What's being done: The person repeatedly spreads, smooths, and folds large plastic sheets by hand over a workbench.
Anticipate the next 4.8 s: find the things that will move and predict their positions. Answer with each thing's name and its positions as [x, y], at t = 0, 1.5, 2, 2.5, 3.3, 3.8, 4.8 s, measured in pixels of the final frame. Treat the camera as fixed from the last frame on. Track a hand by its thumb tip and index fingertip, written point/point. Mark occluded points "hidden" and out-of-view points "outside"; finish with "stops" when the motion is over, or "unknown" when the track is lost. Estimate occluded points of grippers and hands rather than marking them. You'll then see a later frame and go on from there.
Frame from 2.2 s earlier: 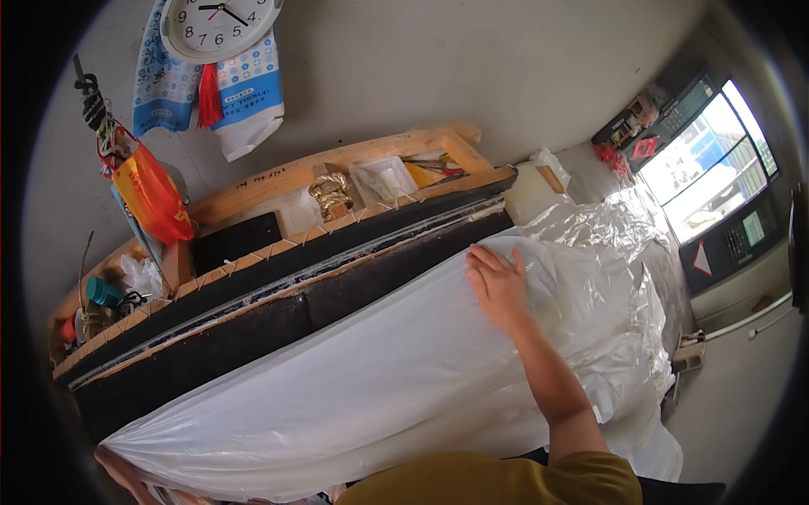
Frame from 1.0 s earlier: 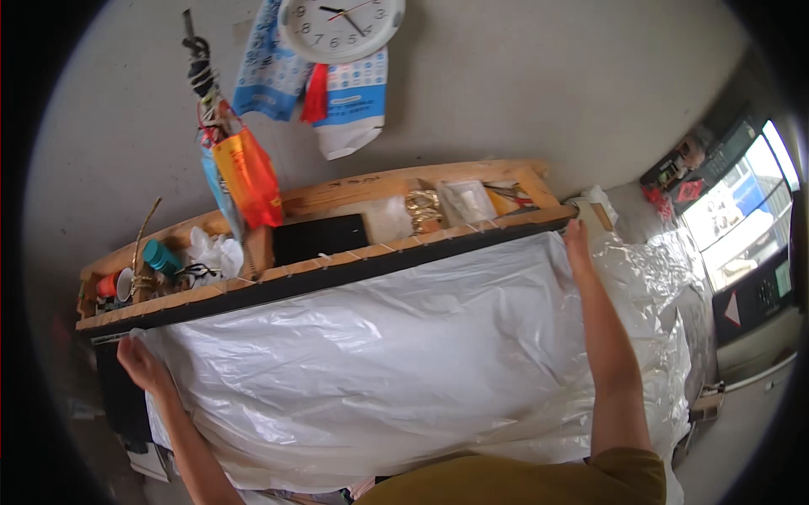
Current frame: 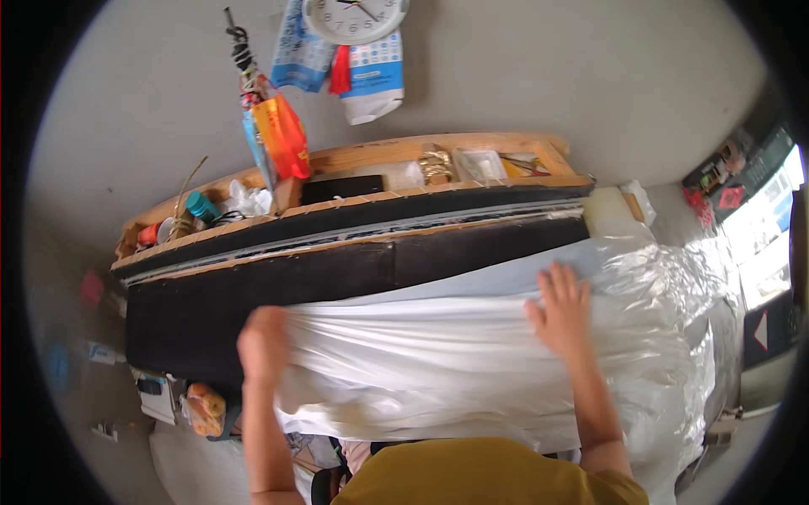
large white plastic sheet: [436, 364] [440, 343] [452, 352] [426, 366] [325, 314] [432, 335] [475, 367]
left hand: [279, 316]/[280, 315] [141, 338]/[140, 341] unknown
right hand: [532, 303]/[544, 278] [595, 319]/[605, 304] [539, 275]/[549, 255] [572, 226]/[568, 225] [603, 190]/[601, 190] [571, 240]/[577, 227] [525, 355]/[521, 338]

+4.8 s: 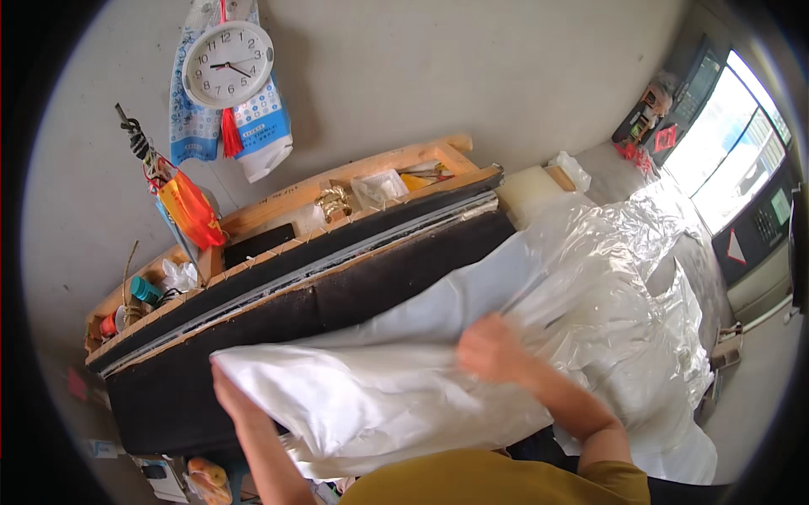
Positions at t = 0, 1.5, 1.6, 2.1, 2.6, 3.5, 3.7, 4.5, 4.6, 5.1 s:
large white plastic sheet: [423, 385] [417, 385] [424, 384] [407, 391] [373, 401] [290, 370] [311, 354] [377, 398] [399, 389] [346, 397]
left hand: [218, 358]/[233, 350] [135, 409]/[135, 411] [134, 415]/[134, 417] [134, 424]/[132, 421] [125, 474]/[125, 468] [134, 369]/[128, 372] [132, 382]/[123, 382] [322, 370]/[310, 347] [335, 368]/[332, 358] [192, 409]/[192, 407]
right hand: [472, 360]/[462, 345] [591, 278]/[598, 272] [564, 300]/[570, 291] [511, 287]/[515, 263] [461, 271]/[459, 261] [500, 177]/[498, 180] [487, 202]/[502, 188] [374, 332]/[368, 307] [423, 295]/[424, 268] [446, 308]/[456, 277]

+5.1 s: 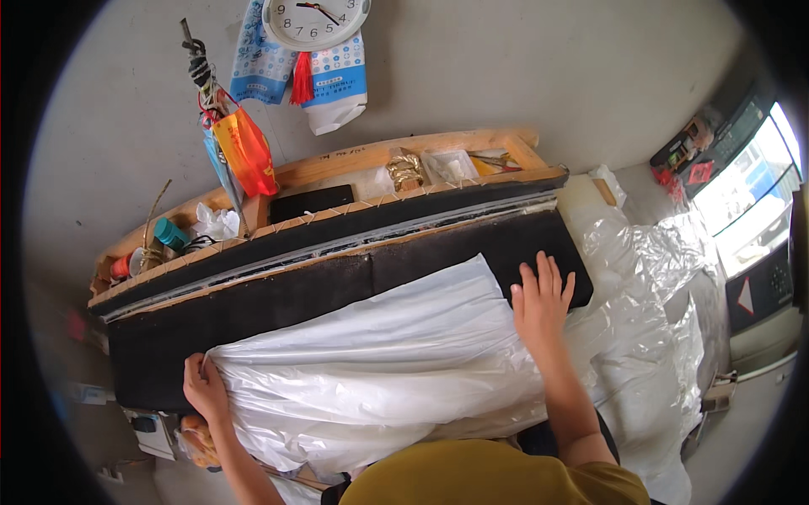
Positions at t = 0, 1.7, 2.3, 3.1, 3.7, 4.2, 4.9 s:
large white plastic sheet: [386, 372] [371, 334] [386, 404] [420, 400] [421, 402] [418, 402] [439, 414]
left hand: [204, 362]/[204, 359] [213, 284]/[203, 285] [248, 463]/[248, 458] [413, 359]/[399, 323] [421, 330]/[408, 297] [419, 315]/[394, 278] [127, 456]/[122, 439]
right hand: [502, 297]/[517, 267] [516, 190]/[526, 206] [406, 344]/[406, 311] [457, 344]/[461, 323] [461, 346]/[457, 342] [425, 372]/[425, 364] [558, 328]/[553, 315]

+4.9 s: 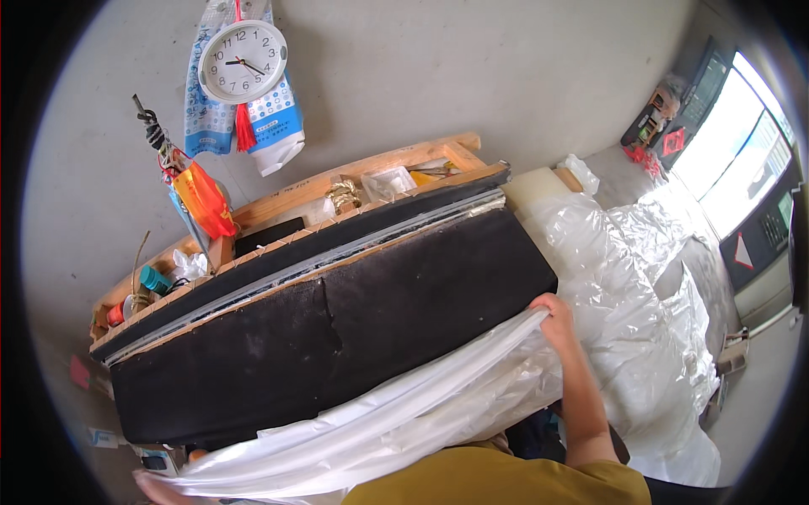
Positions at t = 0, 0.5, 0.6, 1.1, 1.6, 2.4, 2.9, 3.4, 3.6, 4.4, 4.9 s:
large white plastic sheet: [404, 423] [420, 397] [397, 403] [386, 381] [632, 364] [406, 376] [415, 368] [416, 356] [421, 353] [431, 345] [437, 351]
left hand: [135, 489]/[130, 475] [265, 442]/[273, 438] [267, 437]/[276, 430] [379, 406]/[380, 381] [372, 430]/[383, 425] [134, 418]/[135, 415] unknown
right hand: [524, 323]/[516, 311] [556, 331]/[555, 323] [555, 344]/[552, 337] [658, 364]/[658, 360] [726, 298]/[728, 300] [549, 283]/[556, 274] [512, 259]/[513, 233] [492, 244]/[510, 220] [531, 243]/[533, 231] [601, 266]/[607, 274] [611, 276]/[612, 274]

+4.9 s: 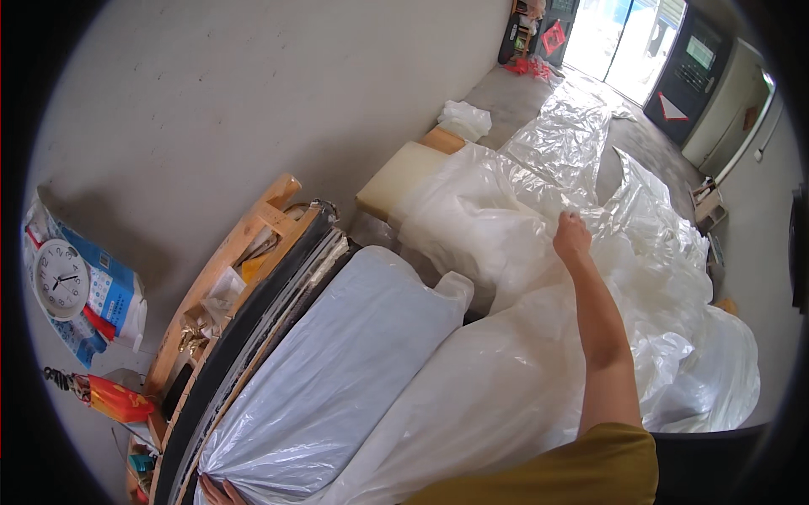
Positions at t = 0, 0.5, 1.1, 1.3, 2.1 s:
large white plastic sheet: [398, 385] [395, 388] [356, 461] stops
long translucent plastic sheet: [525, 202] [508, 202] [541, 200] [504, 276] [325, 331]
left hand: [226, 483]/[202, 475] [228, 484]/[203, 474] [221, 451]/[189, 422] [336, 375]/[372, 380] [140, 404]/[141, 394]
right hand: [545, 230]/[547, 227] [487, 277]/[485, 283] [488, 226]/[482, 212] [307, 450]/[303, 438] [429, 475]/[410, 450]

